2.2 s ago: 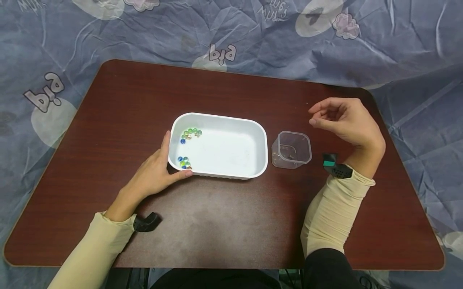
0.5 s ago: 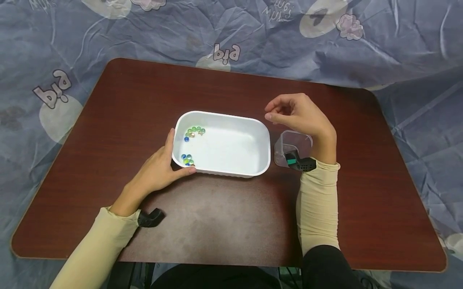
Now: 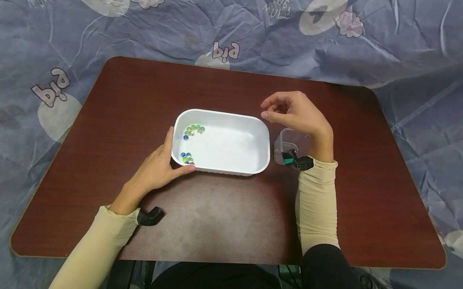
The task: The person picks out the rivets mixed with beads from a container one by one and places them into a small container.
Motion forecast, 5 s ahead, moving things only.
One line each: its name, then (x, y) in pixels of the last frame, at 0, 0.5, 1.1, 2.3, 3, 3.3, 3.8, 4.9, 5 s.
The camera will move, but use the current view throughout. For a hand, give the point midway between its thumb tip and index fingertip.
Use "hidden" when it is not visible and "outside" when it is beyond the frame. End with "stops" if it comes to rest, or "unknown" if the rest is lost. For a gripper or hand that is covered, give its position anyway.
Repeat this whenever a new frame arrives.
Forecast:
right hand: (268, 113) (252, 110) (236, 93) (198, 133) (204, 136) (202, 136) (198, 141) stops

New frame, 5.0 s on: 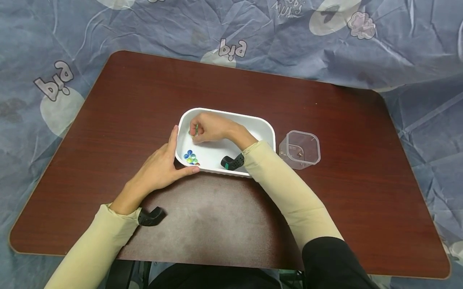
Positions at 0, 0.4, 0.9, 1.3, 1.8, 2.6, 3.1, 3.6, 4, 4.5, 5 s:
small gold rivet: hidden hidden (199, 128) (204, 117) (211, 109) (239, 110) (254, 108) (268, 107) (286, 107) (307, 108) (323, 109)
right hand: (200, 139) (202, 134) (205, 128) (209, 118) (217, 111) (246, 114) (261, 111) (275, 111) (292, 110) (312, 112) (328, 113)

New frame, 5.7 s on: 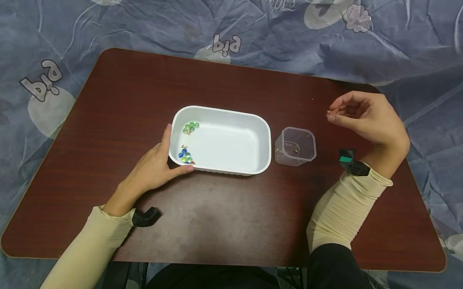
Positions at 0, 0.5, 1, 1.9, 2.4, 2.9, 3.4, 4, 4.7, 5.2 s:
right hand: (336, 115) (334, 113) (328, 113) (305, 102) (281, 104) (257, 102) (232, 93) (198, 110) (191, 142) (190, 147)

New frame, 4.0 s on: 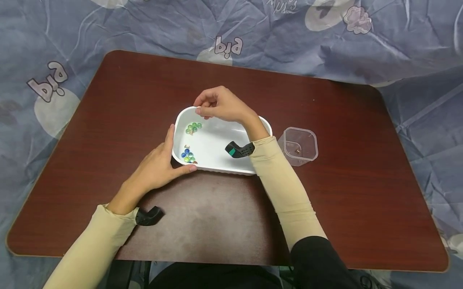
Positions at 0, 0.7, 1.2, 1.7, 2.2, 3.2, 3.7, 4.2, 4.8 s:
small gold rivet: (187, 146) (187, 146) (187, 146) (186, 147) (188, 142) (234, 103) (262, 104) (280, 104) (305, 106)
right hand: (201, 110) (193, 142) (193, 147) (194, 148) (197, 143) (241, 107) (269, 107) (287, 108) (312, 108)

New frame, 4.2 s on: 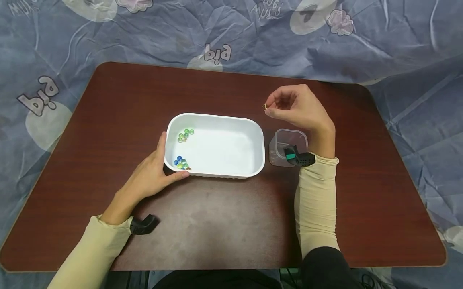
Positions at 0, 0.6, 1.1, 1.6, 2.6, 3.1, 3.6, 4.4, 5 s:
small gold rivet: (265, 107) (290, 107) (306, 106) (313, 114) hidden hidden hidden hidden hidden
right hand: (273, 110) (298, 109) (313, 109) (320, 117) (318, 114) (312, 112) (300, 112) (276, 110) (258, 110)

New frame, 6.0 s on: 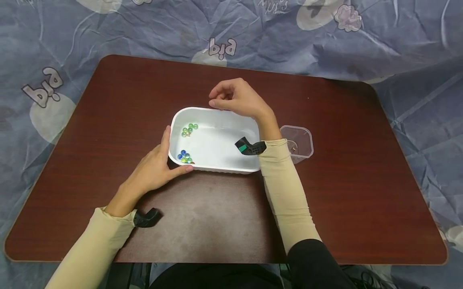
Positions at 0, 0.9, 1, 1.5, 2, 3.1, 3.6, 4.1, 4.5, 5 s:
right hand: (216, 102) (195, 129) (194, 132) (194, 135) (194, 137) (199, 140) (198, 140) (200, 140) (202, 139) (201, 132)

